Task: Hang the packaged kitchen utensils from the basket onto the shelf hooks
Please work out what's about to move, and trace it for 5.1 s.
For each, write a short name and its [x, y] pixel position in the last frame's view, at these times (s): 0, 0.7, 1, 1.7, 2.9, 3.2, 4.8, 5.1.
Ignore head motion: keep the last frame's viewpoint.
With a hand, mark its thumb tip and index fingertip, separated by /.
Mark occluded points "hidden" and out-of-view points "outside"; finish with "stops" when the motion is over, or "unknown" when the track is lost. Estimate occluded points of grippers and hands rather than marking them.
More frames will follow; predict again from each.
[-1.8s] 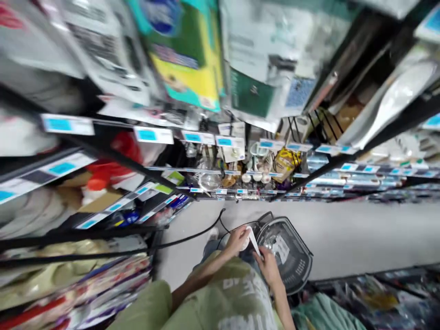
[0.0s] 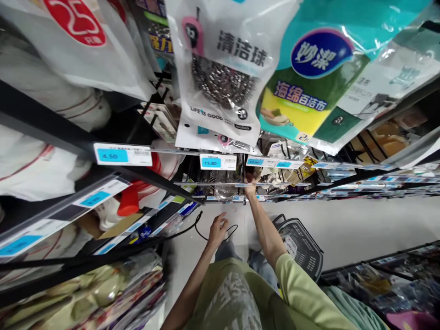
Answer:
steel ladle in clear wrap: hidden [275, 243] [275, 243] [275, 243] [275, 248] [275, 249] hidden [236, 271]
packaged steel ladle with teal label: hidden [277, 245] [277, 245] [277, 245] [277, 250] [277, 251] hidden [243, 278]
left hand: [227, 220]/[227, 214] [282, 266]/[283, 262] [293, 279]/[291, 276] [277, 274]/[276, 273] [275, 277]/[275, 280] [275, 277]/[275, 280] unknown
right hand: [243, 173]/[243, 174] [310, 288]/[308, 292] [300, 271]/[300, 272] unknown

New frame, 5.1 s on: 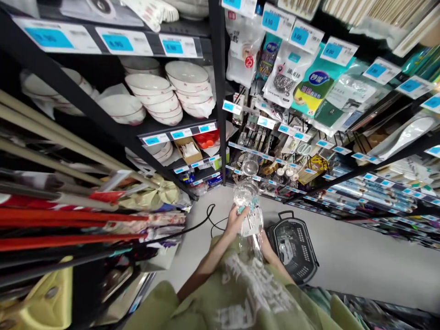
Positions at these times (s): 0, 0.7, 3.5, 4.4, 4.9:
steel ladle in clear wrap: [247, 213] [226, 216] [254, 228] [243, 231] [239, 234]
packaged steel ladle with teal label: [251, 220] [245, 215] [255, 228] [244, 231] [241, 235]
left hand: [250, 209]/[247, 206] [233, 208]/[229, 207] unknown

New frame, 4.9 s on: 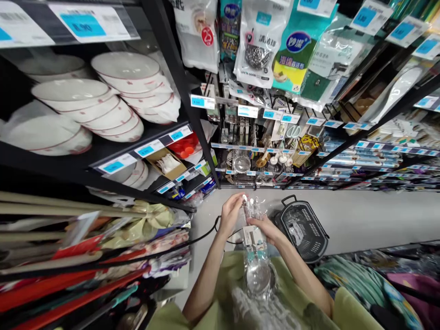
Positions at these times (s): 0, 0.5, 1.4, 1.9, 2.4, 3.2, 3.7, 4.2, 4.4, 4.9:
steel ladle in clear wrap: [254, 246] [255, 247] [257, 244] [256, 244] [257, 243] [252, 246] [255, 246] [249, 241] stops
left hand: [243, 197]/[245, 193] [247, 203]/[247, 196] [251, 208]/[252, 195] [249, 197]/[252, 197] [253, 210]/[251, 196] [255, 224]/[257, 214] [250, 230]/[261, 235] [255, 227]/[255, 223] [247, 207]/[250, 215] [250, 204]/[249, 199]

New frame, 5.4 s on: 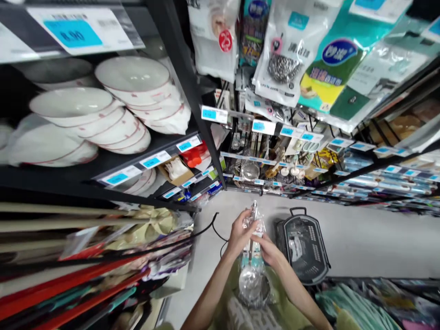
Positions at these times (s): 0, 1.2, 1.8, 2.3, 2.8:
steel ladle in clear wrap: [252, 255] [241, 183] [239, 190] stops
packaged steel ladle with teal label: [255, 257] [276, 219] [265, 200] stops
left hand: [258, 220]/[253, 212] [244, 164]/[242, 165] [241, 174]/[239, 178] [234, 174]/[233, 178] [234, 173]/[231, 175]
right hand: [250, 235]/[249, 229] [279, 208]/[277, 212] [250, 196]/[250, 200] [248, 192]/[247, 196] [260, 193]/[258, 197]

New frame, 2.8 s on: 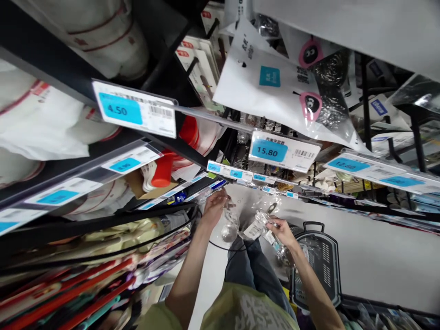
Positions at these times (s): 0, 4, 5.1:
steel ladle in clear wrap: [229, 223] hidden [242, 181]
left hand: [228, 198]/[226, 196] [247, 173]/[245, 168] [243, 169]/[243, 166]
right hand: [266, 225]/[263, 226] [272, 224]/[271, 221] [266, 225]/[263, 224]

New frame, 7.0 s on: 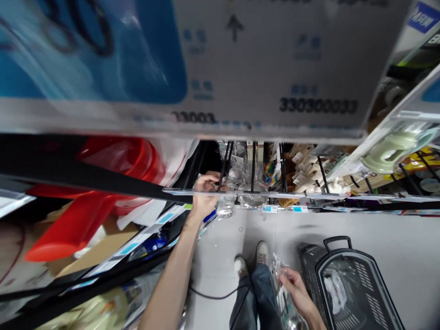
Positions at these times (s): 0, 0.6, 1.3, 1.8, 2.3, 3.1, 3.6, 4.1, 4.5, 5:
steel ladle in clear wrap: [226, 198] [228, 198] [227, 195] [229, 199] [228, 197] [227, 194] [237, 170] [235, 168] stops
packaged steel ladle with teal label: [286, 298] [251, 234] [253, 232] [257, 231] [252, 223] [252, 221] [251, 224] [257, 235] [246, 221] [245, 228]
left hand: [228, 190]/[218, 183] [231, 195]/[224, 193] [229, 187]/[225, 183] [224, 201]/[221, 198] unknown
right hand: [281, 276]/[277, 276] [232, 230]/[231, 227] [229, 216]/[229, 216] [235, 218]/[234, 220] [230, 213]/[230, 211] [230, 204]/[230, 206] [243, 201]/[243, 202] [252, 209]/[251, 211] [236, 199]/[236, 197] [239, 208]/[238, 207]

